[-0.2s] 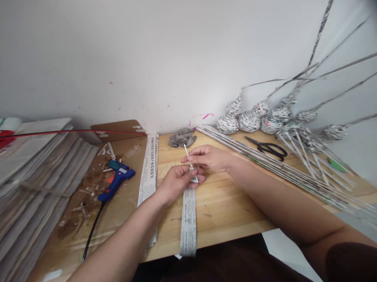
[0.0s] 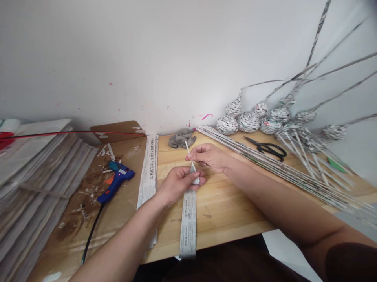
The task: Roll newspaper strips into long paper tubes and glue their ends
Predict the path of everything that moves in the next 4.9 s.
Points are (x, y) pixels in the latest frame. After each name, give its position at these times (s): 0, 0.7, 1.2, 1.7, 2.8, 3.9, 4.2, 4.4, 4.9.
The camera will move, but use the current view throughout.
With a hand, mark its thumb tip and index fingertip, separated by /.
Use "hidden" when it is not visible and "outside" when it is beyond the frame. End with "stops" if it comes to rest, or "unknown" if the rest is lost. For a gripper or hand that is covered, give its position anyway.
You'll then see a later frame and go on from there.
newspaper strip rolled into a tube: (193, 185) (192, 183) (193, 182) (193, 180) (194, 179) (196, 180) (196, 180) (196, 179) (192, 177)

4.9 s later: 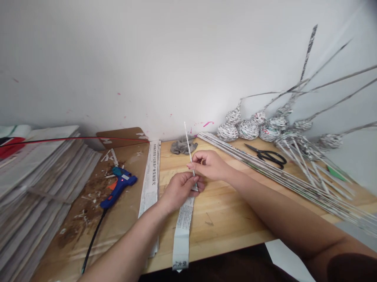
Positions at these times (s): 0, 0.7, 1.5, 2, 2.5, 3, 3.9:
right hand: (188, 166)/(195, 169) (184, 151)/(184, 147) (188, 164)/(181, 169) (191, 166)/(186, 170) (190, 169)/(193, 169) (190, 169)/(198, 168) (192, 167)/(198, 167)

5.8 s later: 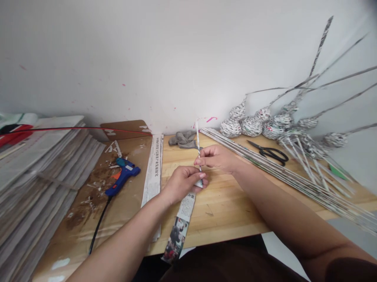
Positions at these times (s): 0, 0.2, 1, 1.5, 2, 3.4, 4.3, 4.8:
newspaper strip rolled into a tube: (200, 171) (200, 171) (200, 170) (201, 170) (202, 169) (201, 164) (201, 165) (201, 160)
right hand: (196, 162)/(199, 163) (196, 160)/(198, 163) (197, 165)/(198, 166) (198, 162)/(200, 161) (198, 164)/(201, 165) (200, 149)/(203, 156) (197, 159)/(197, 161) (202, 139)/(195, 149)

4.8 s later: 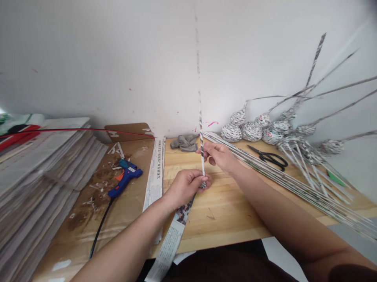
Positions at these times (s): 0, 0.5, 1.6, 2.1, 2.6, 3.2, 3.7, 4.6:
newspaper strip rolled into a tube: (203, 163) (201, 157) (202, 160) (202, 161) (200, 157) (205, 156) stops
right hand: (204, 143)/(197, 152) (181, 140)/(183, 142) (199, 157)/(194, 161) (200, 157)/(200, 161) (199, 162)/(200, 163) (202, 155)/(203, 156) (201, 154)/(200, 157) (201, 162)/(202, 161)

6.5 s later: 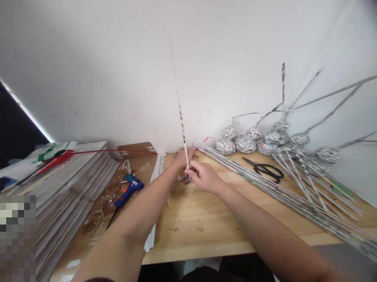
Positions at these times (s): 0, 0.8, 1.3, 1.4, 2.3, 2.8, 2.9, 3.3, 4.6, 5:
newspaper strip rolled into a tube: (186, 154) (181, 176) (177, 180) (177, 180) (174, 184) (173, 186) (173, 186) (172, 184) (162, 187) (173, 189)
left hand: (194, 146)/(196, 157) (176, 281)/(186, 243) (188, 204)/(188, 191) (189, 204)/(190, 196) (191, 214)/(191, 214) (190, 213)/(193, 211) (190, 215)/(193, 212) (188, 215)/(193, 212) (176, 225)/(184, 223) (188, 230)/(194, 227)
right hand: (186, 172)/(191, 175) (181, 188)/(187, 190) (177, 195)/(183, 196) (178, 197)/(183, 199) (176, 205)/(181, 208) (176, 202)/(176, 204) (176, 205)/(175, 207) (175, 203)/(173, 204) (179, 155)/(184, 159) (188, 168)/(185, 171)

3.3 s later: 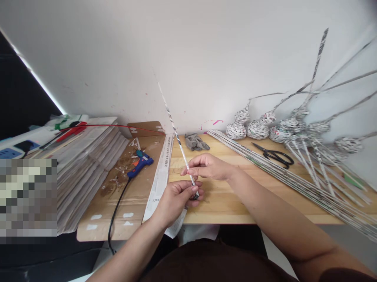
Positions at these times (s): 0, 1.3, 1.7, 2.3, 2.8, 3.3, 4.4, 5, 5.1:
newspaper strip rolled into a tube: (184, 158) (174, 160) (185, 163) (197, 161) (196, 162) (195, 158) (196, 152) (195, 148) (194, 147)
left hand: (199, 186)/(203, 185) (188, 193)/(194, 193) (199, 198)/(203, 197) (212, 203)/(212, 201) (207, 199)/(209, 199) (207, 198)/(209, 198) (207, 198)/(212, 198) (208, 200)/(211, 200) (209, 200)/(211, 199)
right hand: (188, 173)/(185, 175) (189, 136)/(193, 141) (199, 147)/(194, 151) (201, 176)/(196, 182) (198, 173)/(194, 178) (197, 175)/(195, 181) (199, 183)/(190, 182) (199, 190)/(201, 188) (199, 190)/(201, 186)

